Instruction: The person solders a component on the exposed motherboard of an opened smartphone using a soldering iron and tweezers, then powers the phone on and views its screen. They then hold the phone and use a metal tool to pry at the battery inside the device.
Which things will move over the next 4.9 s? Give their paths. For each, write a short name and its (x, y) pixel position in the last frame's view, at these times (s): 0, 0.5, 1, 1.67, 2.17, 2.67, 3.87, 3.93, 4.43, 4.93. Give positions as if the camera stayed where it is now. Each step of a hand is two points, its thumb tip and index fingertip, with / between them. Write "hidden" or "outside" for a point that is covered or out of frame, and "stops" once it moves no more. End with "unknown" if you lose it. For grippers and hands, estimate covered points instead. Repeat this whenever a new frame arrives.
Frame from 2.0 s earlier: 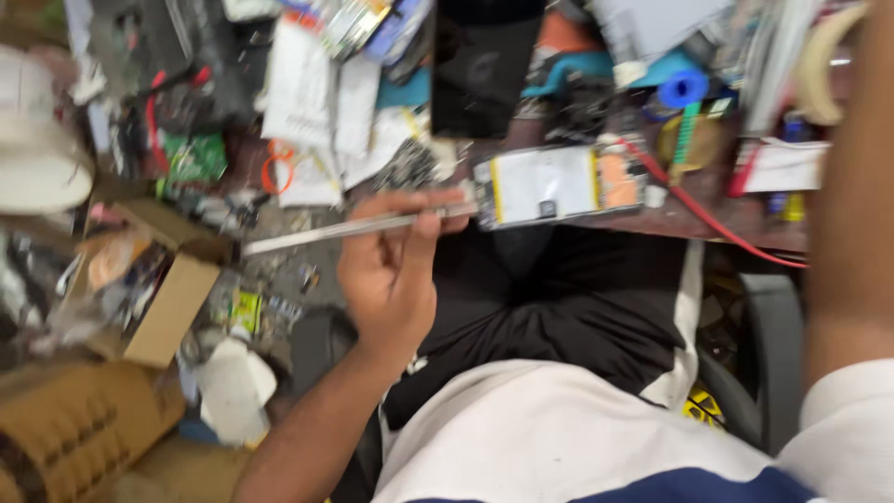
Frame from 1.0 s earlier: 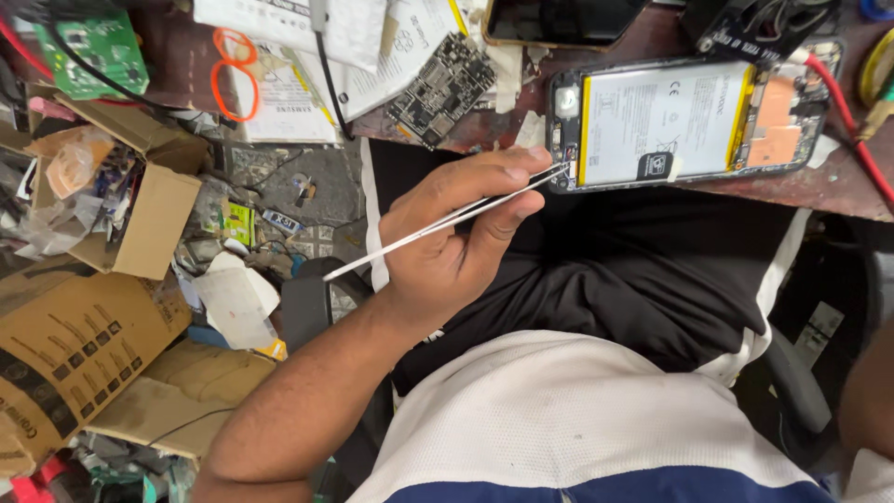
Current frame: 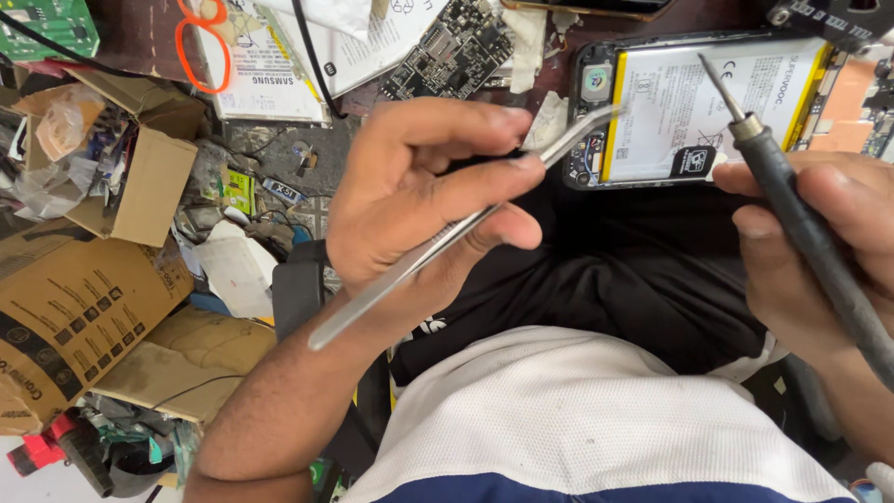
metal tweezers: (468, 224) (458, 241) (457, 249) (453, 248) (451, 246) (452, 244) (452, 251) (452, 252) (447, 250) (460, 256)
black soldering iron: (807, 235) (773, 252) (758, 264) (743, 277) (739, 276) (737, 274) (745, 275) (745, 274) (732, 276) (733, 281)
left hand: (544, 220)/(531, 155) (546, 240)/(527, 198) (550, 242)/(528, 209) (550, 235)/(529, 201) (546, 233)/(530, 200) (544, 232)/(527, 203) (552, 233)/(530, 201) (554, 233)/(531, 201) (546, 229)/(528, 200) (561, 235)/(540, 204)
right hand: (751, 225)/(819, 178) (717, 223)/(764, 202) (693, 237)/(736, 213) (678, 249)/(720, 231) (671, 241)/(715, 227) (670, 239)/(713, 227) (680, 241)/(728, 225) (680, 242)/(728, 227) (668, 245)/(711, 228) (663, 252)/(705, 235)

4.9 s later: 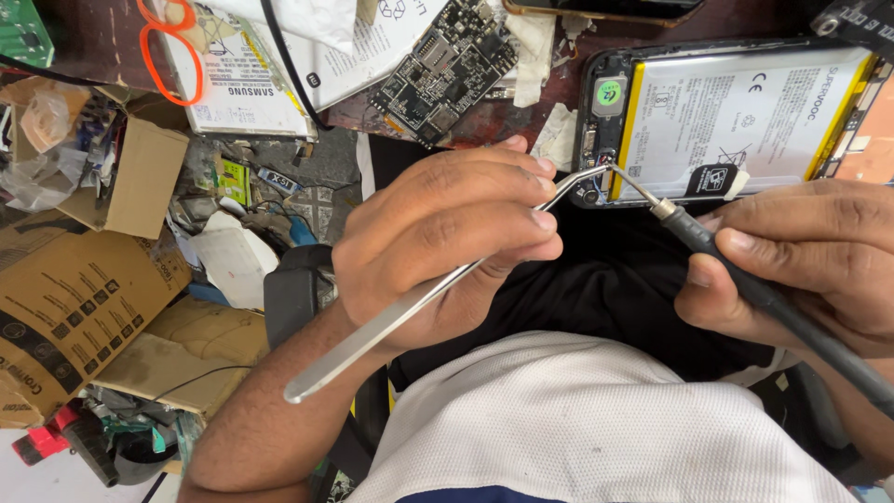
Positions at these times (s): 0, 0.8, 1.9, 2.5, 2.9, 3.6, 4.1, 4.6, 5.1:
metal tweezers: (453, 275) (450, 279) (453, 278) (443, 265) (440, 255) (443, 253) (444, 252) (433, 226) (428, 217)
left hand: (568, 249)/(543, 216) (566, 253)/(542, 222) (565, 247)/(542, 217) (558, 238)/(538, 208) (555, 231)/(535, 201) (556, 228)/(536, 198) (553, 229)/(537, 201) (546, 211)/(527, 182) (535, 208)/(516, 178)
right hand: (680, 257)/(728, 240) (673, 256)/(718, 238) (691, 253)/(743, 233) (696, 243)/(748, 230) (685, 244)/(742, 228) (674, 238)/(727, 222) (670, 241)/(727, 223) (679, 243)/(733, 229) (677, 230)/(733, 222)

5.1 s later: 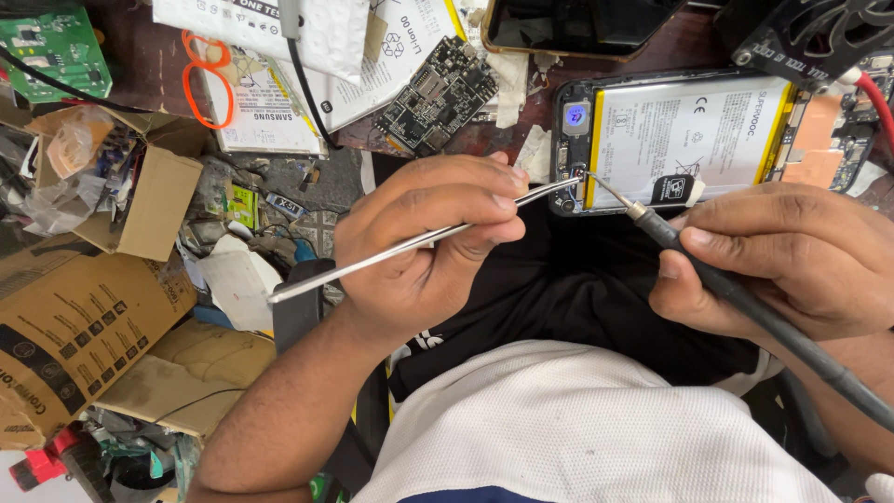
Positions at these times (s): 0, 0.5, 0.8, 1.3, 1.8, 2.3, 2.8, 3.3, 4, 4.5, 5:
black soldering iron: (732, 291) (733, 291) (738, 290) (746, 289) stops
left hand: (521, 229)/(504, 203) (528, 224)/(504, 199) (528, 208)/(504, 184) (534, 209)/(510, 186) (543, 218)/(522, 195) (538, 211)/(516, 193) (535, 207)/(517, 190) unknown
right hand: (653, 247)/(701, 239) (656, 252)/(701, 239) (662, 248)/(709, 232) (673, 248)/(721, 236) (677, 248)/(727, 235) (677, 247)/(727, 234) (675, 249)/(730, 235) stops

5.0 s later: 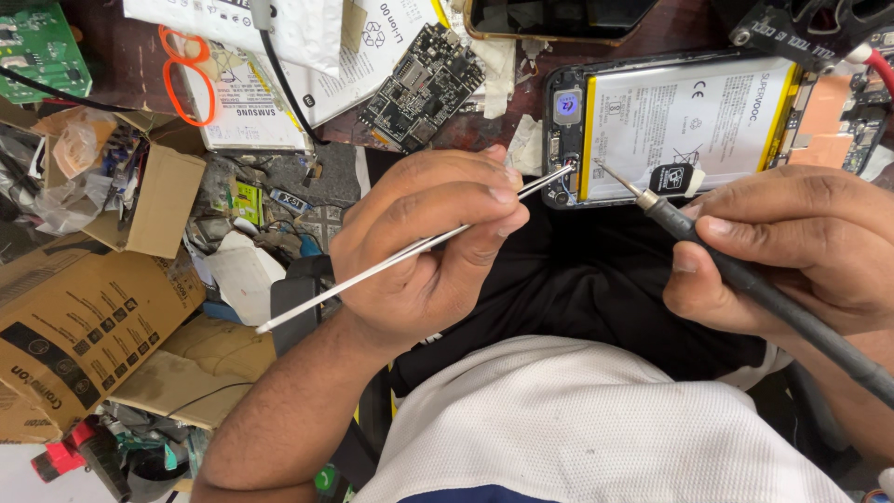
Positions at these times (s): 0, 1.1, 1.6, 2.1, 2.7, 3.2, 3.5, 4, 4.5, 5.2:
metal tweezers: (419, 247) (428, 241) (425, 238) (427, 238) (284, 311) (464, 12) outside outside outside outside
black soldering iron: (747, 281) (729, 283) (739, 290) (748, 291) (756, 287) (776, 281) (783, 285) (788, 296) stops
left hand: (523, 216)/(504, 198) (529, 215)/(511, 193) (527, 214)/(507, 197) (525, 219)/(505, 200) (366, 260)/(360, 243) (440, 6)/outside outside outside/(435, 0) outside (430, 5)/(404, 7)
right hand: (667, 246)/(725, 228) (652, 250)/(698, 236) (666, 248)/(708, 235) (673, 250)/(717, 235) (683, 241)/(731, 229) (692, 211)/(737, 211) (695, 218)/(737, 216) (694, 225)/(744, 222) (699, 223)/(744, 224) (704, 226)/(745, 221)

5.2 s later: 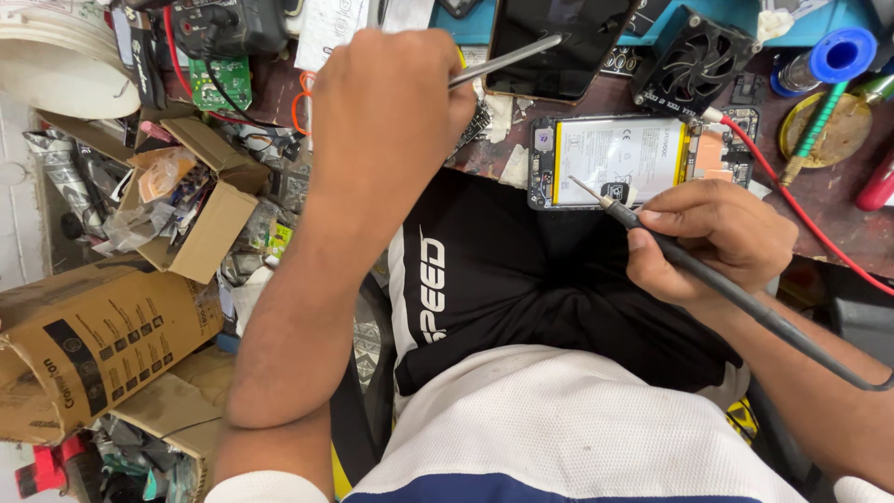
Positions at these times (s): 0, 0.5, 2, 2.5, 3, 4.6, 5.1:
metal tweezers: (481, 70) (514, 239) (526, 233) (528, 214) (542, 217) (537, 214) hidden
black soldering iron: (698, 270) (718, 272) (681, 259) (681, 249) (677, 259) (677, 269) (651, 253)
small green circuit component: hidden (564, 233) (548, 204) (543, 193) (547, 192) (543, 188) hidden
left hand: (453, 75)/(438, 75) (551, 246)/(548, 228) (516, 224)/(536, 187) (514, 209)/(531, 177) (523, 212)/(535, 179) (520, 201)/(529, 180) unknown
right hand: (638, 224)/(662, 217) (656, 225)/(674, 210) (626, 231)/(643, 226) (635, 226)/(642, 205) (632, 241)/(651, 220) (604, 232)/(624, 213) unknown

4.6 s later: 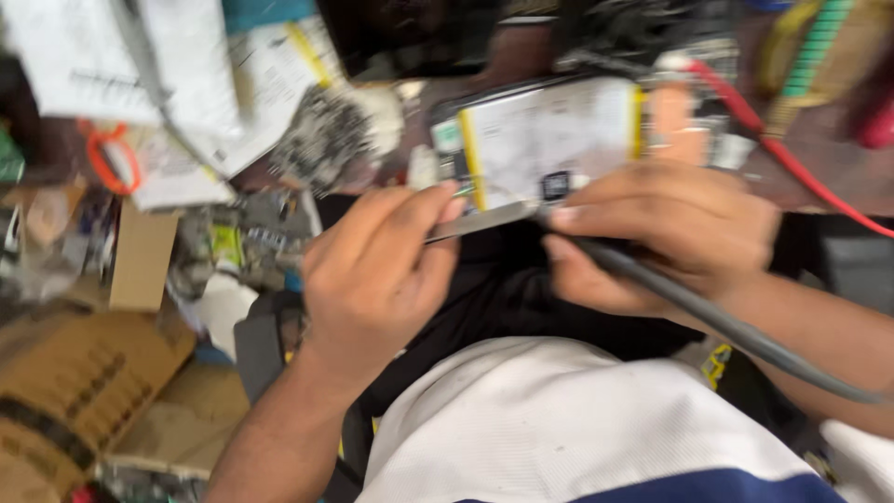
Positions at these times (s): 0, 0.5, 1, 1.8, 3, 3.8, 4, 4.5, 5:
metal tweezers: (461, 225) hidden hidden (445, 235) (452, 228) (453, 227) (454, 226) (454, 227) (422, 238)
black soldering iron: (643, 275) (608, 252) (578, 232) (640, 263) (630, 266) (627, 273) (628, 273) (635, 272) (644, 268)

